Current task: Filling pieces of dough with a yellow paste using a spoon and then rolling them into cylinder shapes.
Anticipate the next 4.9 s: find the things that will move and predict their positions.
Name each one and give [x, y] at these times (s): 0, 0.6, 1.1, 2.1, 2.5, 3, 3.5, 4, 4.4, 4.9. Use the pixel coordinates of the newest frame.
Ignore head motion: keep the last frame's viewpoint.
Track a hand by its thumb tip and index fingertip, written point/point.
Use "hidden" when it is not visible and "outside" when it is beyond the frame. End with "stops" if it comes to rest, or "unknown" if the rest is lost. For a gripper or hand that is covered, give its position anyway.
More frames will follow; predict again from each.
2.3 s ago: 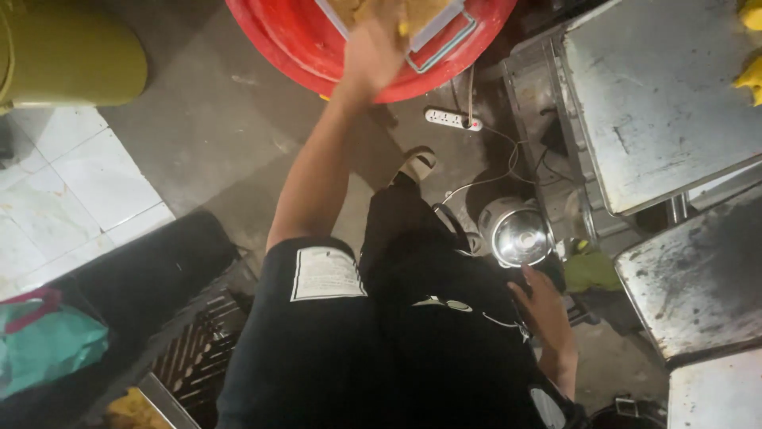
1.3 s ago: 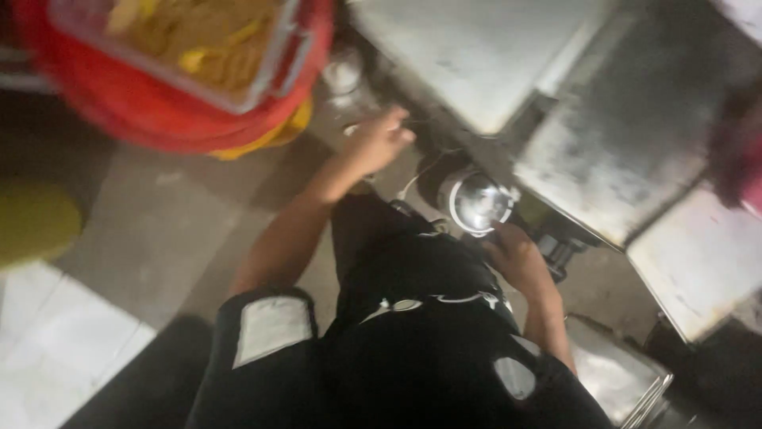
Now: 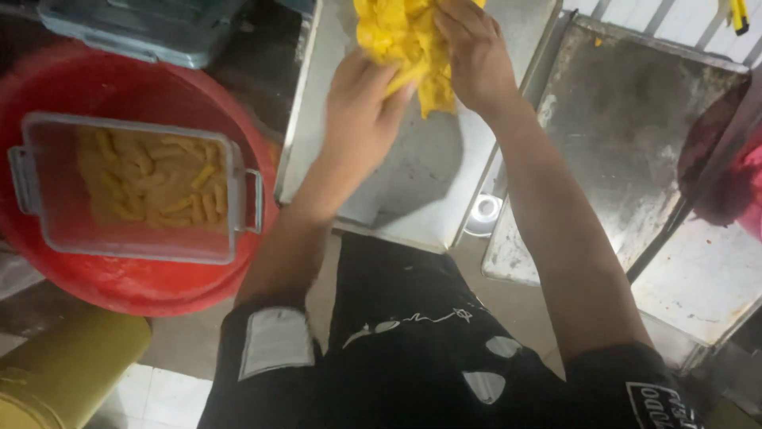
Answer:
yellow dough piece: [405, 74] [520, 162] [685, 219] [714, 190] [708, 191] [699, 187] [667, 159] [635, 154] [635, 172] [636, 170]
metal spoon: hidden hidden hidden [681, 111] [678, 122] [687, 128] [706, 125] [642, 151] [606, 184] hidden
left hand: [403, 89]/[395, 71] [507, 158]/[510, 148] [682, 234]/[697, 214] [717, 195]/[698, 192] [711, 195]/[695, 192] [686, 192]/[686, 190] [667, 166]/[663, 157] [628, 145]/[636, 144] [623, 148]/[640, 155] [629, 160]/[637, 152]
right hand: [454, 45]/[439, 20] [514, 189]/[512, 168] outside [729, 143]/[735, 134] [738, 153]/[734, 149] [754, 163]/[743, 155] outside [693, 211]/[702, 200] [653, 231]/[664, 223] [752, 284]/[746, 280]

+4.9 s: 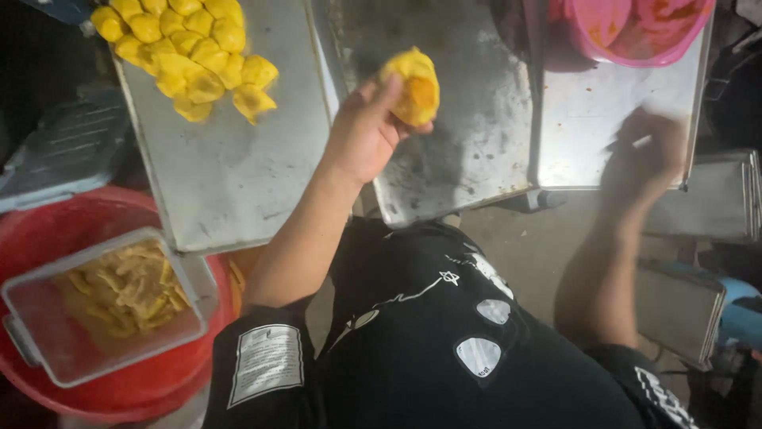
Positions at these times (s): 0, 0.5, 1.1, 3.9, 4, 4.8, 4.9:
yellow dough piece: [412, 87] [442, 130] [458, 127] [403, 81] [402, 78] [416, 87] [423, 87]
left hand: [389, 83]/[411, 71] [441, 130]/[451, 113] [446, 147]/[461, 96] [427, 149]/[418, 106] [425, 149]/[418, 107] [399, 119]/[385, 90] [399, 118]/[386, 89]

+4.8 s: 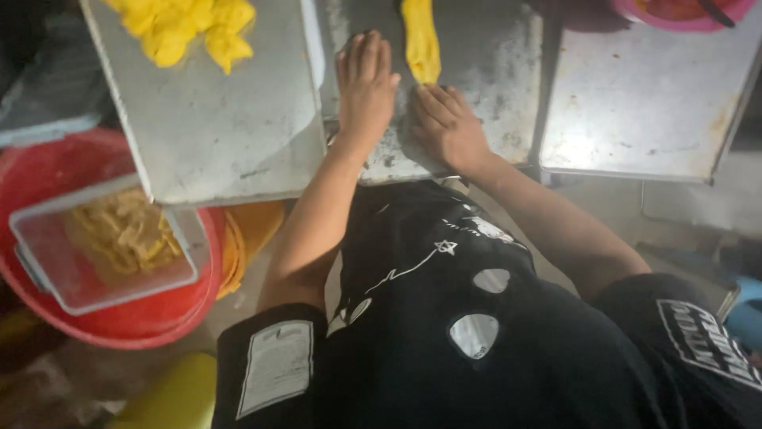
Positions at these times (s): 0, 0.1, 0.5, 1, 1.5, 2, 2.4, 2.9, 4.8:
yellow dough piece: [420, 39] [429, 40] [422, 46] [423, 70] [427, 75] [425, 78] [428, 95] [440, 61] [430, 89]
left hand: [399, 77]/[385, 41] [400, 75]/[386, 40] [401, 32]/[403, 4] [425, 46]/[418, 29] [414, 83]/[417, 52] [413, 91]/[415, 60] [433, 106]/[430, 67] [467, 26]/outside [467, 117]/[442, 69]
right hand: [421, 130]/[419, 102] [427, 134]/[425, 115] [436, 24]/[426, 7] [433, 60]/[433, 44] [434, 78]/[436, 61] [437, 83]/[442, 62] [453, 76]/[463, 38] [482, 65]/[491, 35] [496, 44]/[495, 26]

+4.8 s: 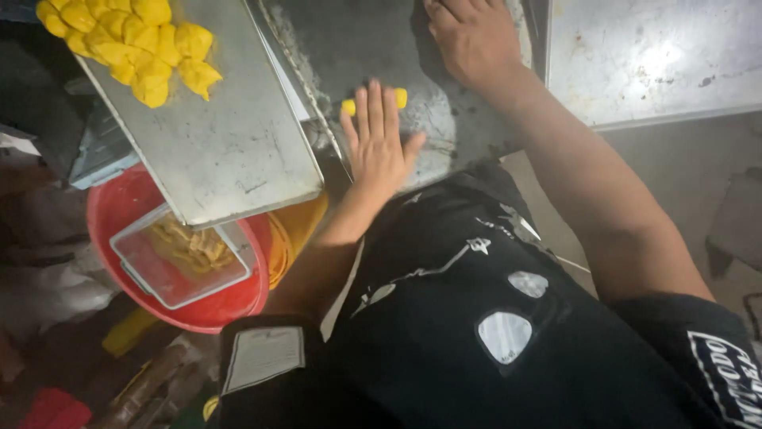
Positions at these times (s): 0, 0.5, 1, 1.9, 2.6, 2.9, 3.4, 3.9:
yellow dough piece: [374, 102] [370, 100] [367, 98] [279, 293] hidden hidden hidden hidden

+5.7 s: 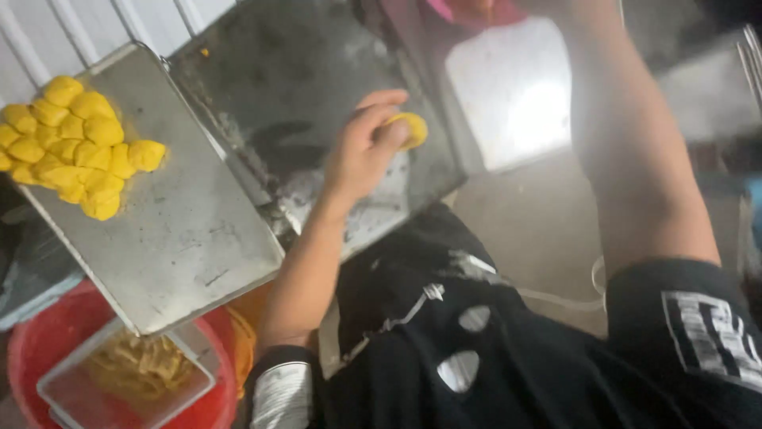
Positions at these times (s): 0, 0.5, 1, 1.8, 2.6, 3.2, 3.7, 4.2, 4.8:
yellow dough piece: [407, 130] [480, 64] [471, 63] [465, 68] [466, 70] [465, 71] [465, 72] [409, 78] [348, 125]
metal spoon: hidden hidden outside outside outside outside outside outside [379, 135]
left hand: [406, 131]/[406, 125] [484, 65]/[478, 59] [475, 62]/[468, 66] [469, 67]/[462, 69] [470, 69]/[462, 70] [469, 69]/[460, 72] [470, 70]/[462, 72] [387, 74]/[402, 68] [316, 142]/[336, 120]

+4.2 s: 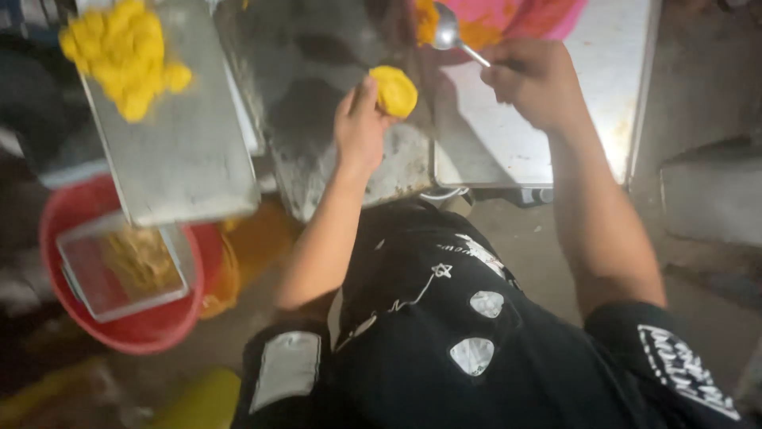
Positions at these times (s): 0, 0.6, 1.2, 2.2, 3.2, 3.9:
yellow dough piece: [393, 92] [305, 117] [235, 129] [283, 181] [260, 199] [215, 233]
metal spoon: [462, 44] [320, 134] hidden [365, 89] hidden hidden
left hand: [367, 81]/[387, 80] [274, 120]/[297, 107] [209, 133]/[235, 118] [282, 184]/[286, 153] [278, 229]/[248, 178] [236, 248]/[188, 219]
right hand: [491, 74]/[483, 65] [362, 155]/[351, 147] [439, 174]/[433, 173] [280, 193]/[278, 162] [277, 233]/[229, 190] [238, 245]/[200, 224]

